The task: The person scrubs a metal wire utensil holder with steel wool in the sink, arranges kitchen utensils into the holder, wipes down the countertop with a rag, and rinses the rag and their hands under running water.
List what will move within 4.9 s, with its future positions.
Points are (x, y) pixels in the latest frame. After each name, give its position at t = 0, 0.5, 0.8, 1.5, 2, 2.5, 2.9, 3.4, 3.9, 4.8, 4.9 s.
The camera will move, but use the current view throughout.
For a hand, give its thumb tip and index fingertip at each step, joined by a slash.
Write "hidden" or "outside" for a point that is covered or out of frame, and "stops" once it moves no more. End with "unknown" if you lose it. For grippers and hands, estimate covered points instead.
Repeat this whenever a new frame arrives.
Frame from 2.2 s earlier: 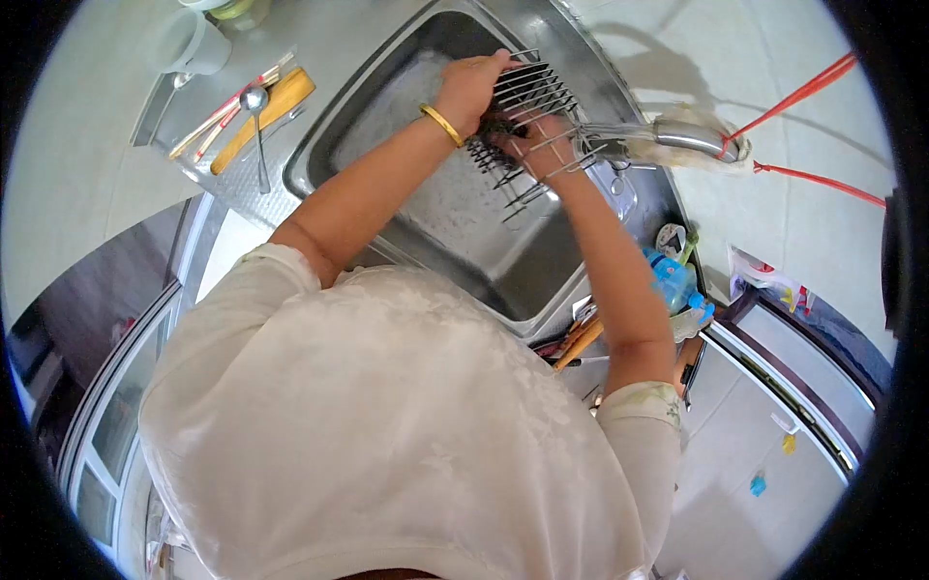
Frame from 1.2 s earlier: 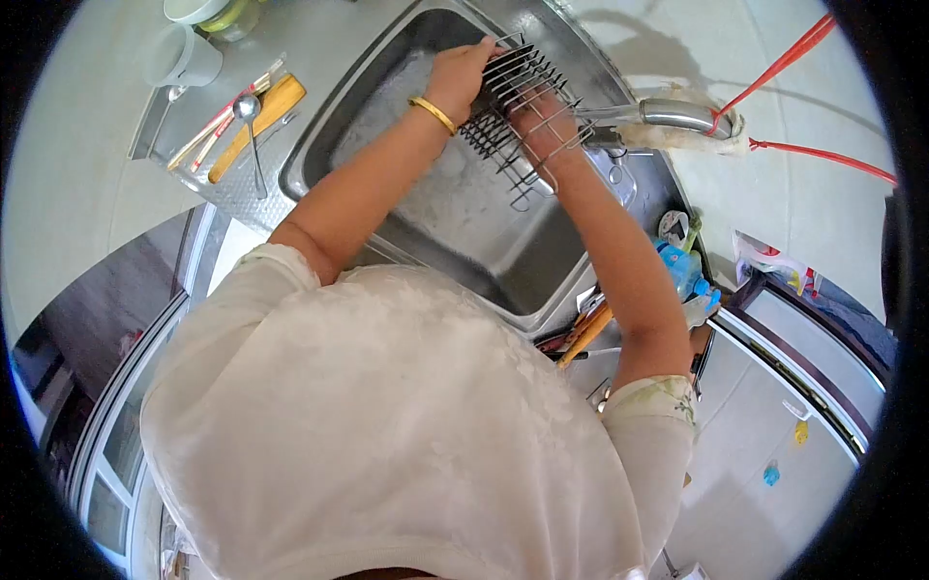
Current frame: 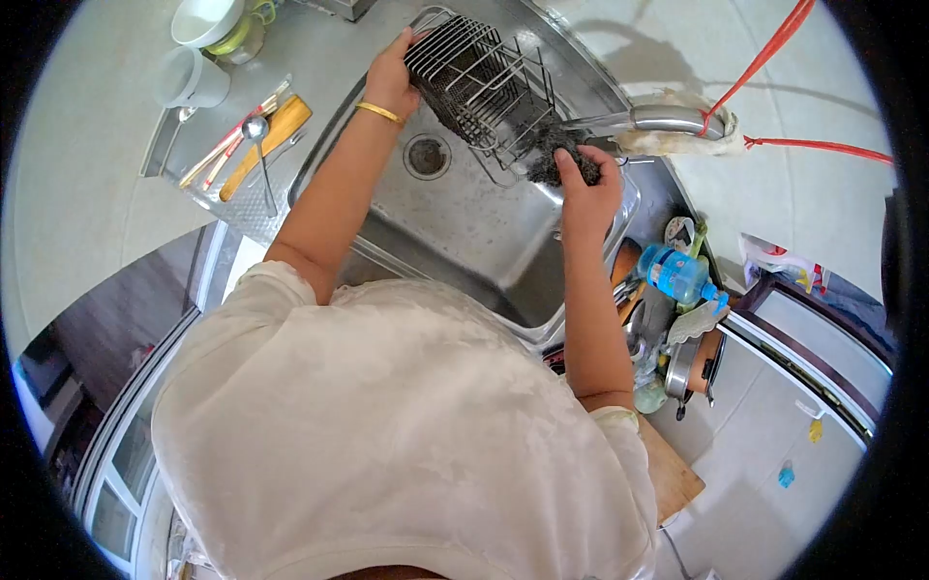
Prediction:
metal wire utensil holder: (483, 90) (500, 97) (495, 104) (507, 103) (524, 141) (532, 139) (535, 132) (550, 126) (552, 119) (552, 144) (550, 147)
steel wool scrubber: (562, 162) (542, 146) (499, 167) (572, 204) (502, 183) (508, 168) (522, 170) (542, 147) (528, 132) (528, 140) (525, 141)
left hand: (406, 30)/(432, 35) (424, 41)/(454, 45) (437, 35)/(463, 45) (448, 23)/(472, 35) (519, 56)/(531, 77) (524, 62)/(533, 82) (531, 49)/(543, 69) (548, 46)/(552, 62) (565, 39)/(564, 56) (563, 63)/(560, 81) (569, 69)/(566, 86)
right hand: (560, 157)/(578, 153) (557, 141)/(557, 123) (521, 175)/(507, 146) (585, 218)/(593, 201) (513, 195)/(509, 167) (513, 180)/(514, 159) (528, 186)/(520, 152) (534, 154)/(542, 136) (533, 135)/(533, 111) (529, 149)/(528, 121) (524, 145)/(524, 120)

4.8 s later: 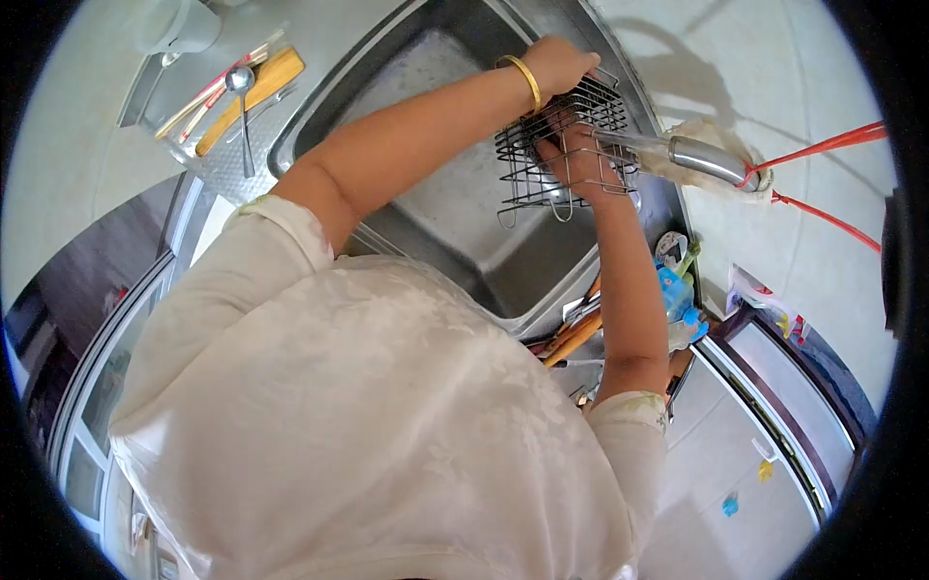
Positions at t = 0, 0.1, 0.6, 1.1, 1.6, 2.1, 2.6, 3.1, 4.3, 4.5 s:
metal wire utensil holder: (566, 142) (564, 145) (560, 133) (549, 139) (549, 134) (553, 130) (554, 111) (555, 115) (547, 101) (538, 119)
steel wool scrubber: (541, 133) (538, 133) (540, 119) (541, 118) (535, 134) (547, 128) (558, 129) (547, 149) (548, 143) (526, 104)
left hand: (598, 59)/(589, 76) (603, 67)/(595, 83) (600, 51)/(592, 68) (590, 65)/(580, 78) (582, 52)/(582, 72) (579, 46)/(580, 67) (564, 21)/(570, 43) (571, 35)/(568, 49) (545, 21)/(545, 30) (566, 48)/(553, 43)
right hand: (541, 143)/(546, 112) (537, 138)/(541, 110) (542, 128)/(551, 97) (532, 130)/(539, 109) (537, 150)/(539, 118) (542, 142)/(549, 114) (558, 147)/(557, 110) (544, 167)/(550, 141) (552, 141)/(565, 115) (526, 123)/(533, 94)

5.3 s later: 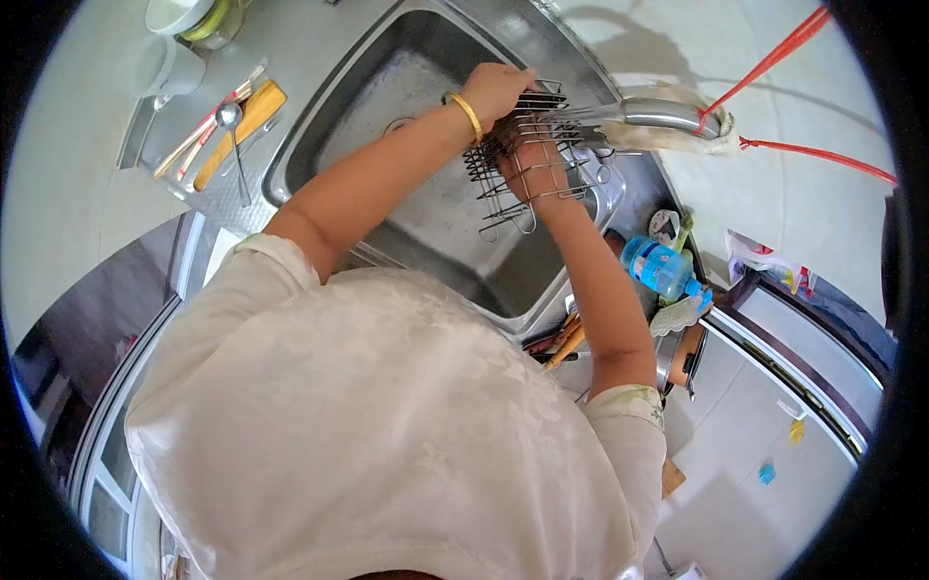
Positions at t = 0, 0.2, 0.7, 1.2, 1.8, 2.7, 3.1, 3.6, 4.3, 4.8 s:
metal wire utensil holder: (525, 151) (522, 150) (552, 147) (544, 145) (525, 139) (488, 160) (490, 166) (504, 155) (501, 112) (517, 92)
steel wool scrubber: (504, 139) (516, 133) (525, 143) (529, 130) (526, 117) (488, 126) (490, 137) (499, 132) (532, 127) (544, 169)
left hand: (531, 73)/(532, 91) (528, 71)/(532, 91) (525, 73)/(531, 91) (520, 63)/(530, 81) (519, 59)/(521, 77) (493, 102)/(499, 130) (497, 111)/(506, 120) (511, 106)/(513, 113) (491, 67)/(491, 63) (485, 33)/(502, 53)
right hand: (509, 146)/(502, 114) (519, 143)/(525, 114) (534, 123)/(536, 104) (543, 108)/(538, 99) (514, 122)/(519, 109) (493, 146)/(477, 123) (489, 149)/(490, 115) (500, 138)/(498, 108) (549, 138)/(557, 110) (557, 175)/(567, 156)

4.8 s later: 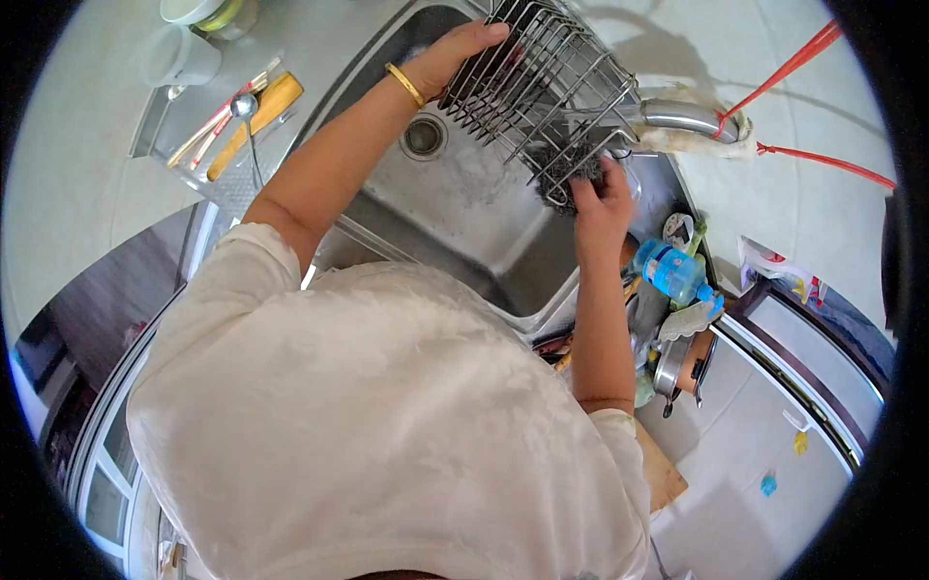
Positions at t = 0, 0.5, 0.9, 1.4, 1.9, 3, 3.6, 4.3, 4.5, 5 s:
metal wire utensil holder: (537, 90) (543, 98) (540, 122) (546, 140) (544, 131) (503, 108) (512, 73) (515, 55) (531, 53) (549, 65)
steel wool scrubber: (562, 168) (548, 180) (524, 172) (503, 151) (487, 145) (564, 177) (540, 146) (534, 126) (522, 133) (540, 147)
left hand: (506, 29)/(522, 50) (524, 55)/(537, 56) (526, 66)/(540, 72) (545, 99)/(551, 78) (539, 77)/(543, 86) (490, 54)/(502, 78) (464, 52)/(504, 65) (478, 42)/(497, 50) (487, 37)/(502, 45) (506, 56)/(496, 39)
right hand: (575, 174)/(585, 156) (563, 191)/(568, 159) (546, 203)/(537, 179) (513, 162)/(498, 134) (496, 169)/(483, 142) (571, 183)/(576, 164) (532, 143)/(551, 132) (532, 126)/(548, 120) (528, 128)/(547, 123) (551, 135)/(556, 121)

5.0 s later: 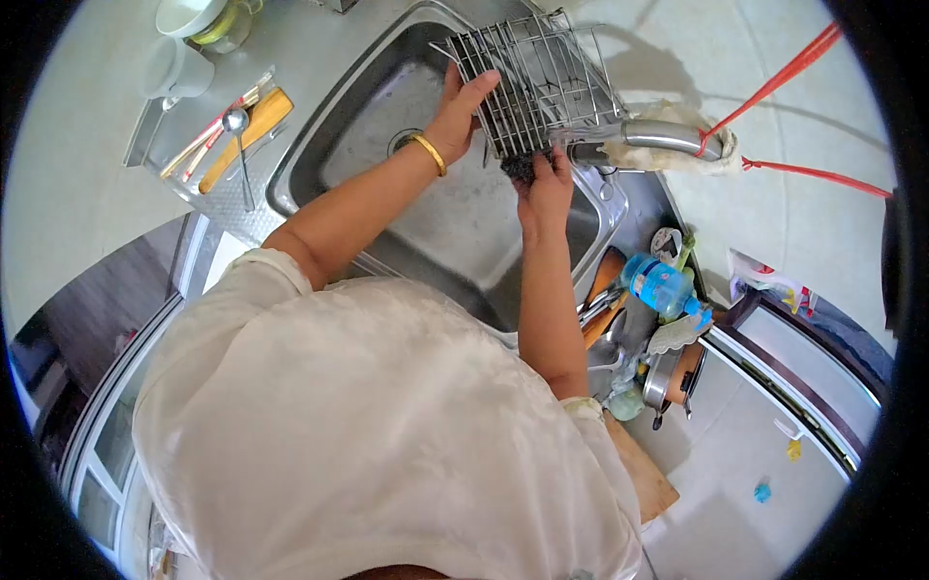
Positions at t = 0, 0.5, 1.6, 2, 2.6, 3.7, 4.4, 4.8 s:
metal wire utensil holder: (534, 84) (543, 104) (532, 151) (520, 149) (534, 145) (460, 122) (500, 167) (493, 255)
steel wool scrubber: (523, 167) (517, 178) (604, 208) (599, 179) (592, 177) (495, 248) stops
metal faucet handle: (607, 177) hidden (632, 201) (632, 173) (627, 171) (613, 171) stops
left hand: (491, 76)/(482, 58) (499, 88)/(498, 68) (516, 164)/(495, 77) (501, 174)/(498, 77) (531, 156)/(508, 69) (421, 97)/(411, 85) (452, 120)/(481, 139) (466, 213)/(476, 235)
right hand: (536, 154)/(541, 139) (525, 161)/(529, 148) (615, 195)/(634, 186) (610, 156)/(627, 159) (607, 159)/(634, 164) (556, 111)/(560, 97) (551, 193)/(537, 180) (528, 270)/(515, 268)

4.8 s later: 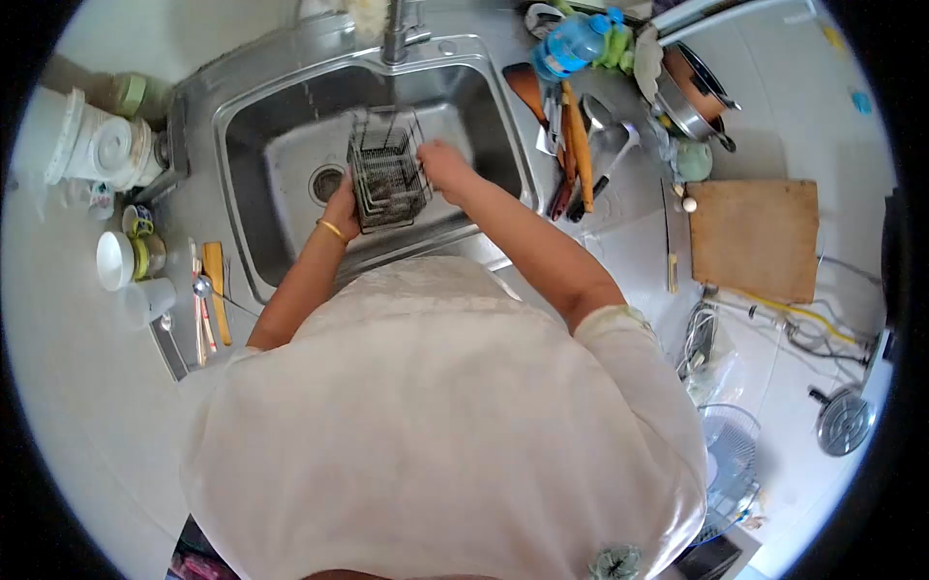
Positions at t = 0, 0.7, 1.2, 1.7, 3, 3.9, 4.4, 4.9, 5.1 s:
metal wire utensil holder: (388, 171) (566, 181) (650, 212) (678, 213) stops
wooden rolling pin: (579, 148) (579, 148) (579, 148) (579, 148) (722, 237) (716, 224) stops
wooden-handled basting brush: (566, 145) (566, 145) (566, 145) (566, 145) (555, 140) (610, 151) (734, 245) (722, 234) (698, 216)
metal tongs: (553, 116) (553, 116) (553, 116) (553, 116) (555, 110) (619, 129) (713, 177) (702, 182) (706, 186)
left hand: (342, 173)/(375, 176) (528, 168)/(540, 187) (586, 191)/(573, 197) (564, 152)/(544, 141) (568, 137)/(546, 104) (623, 156)/(615, 137) (714, 199)/(708, 187) (710, 181)/(700, 190) (713, 182)/(707, 192)
right hand: (420, 150)/(415, 160) (620, 188)/(602, 187) (678, 202)/(669, 206) (647, 182)/(645, 172) (707, 229)/(718, 230) (713, 234)/(721, 225) (740, 247)/(739, 246) (725, 232)/(727, 233) (708, 223)/(712, 223)

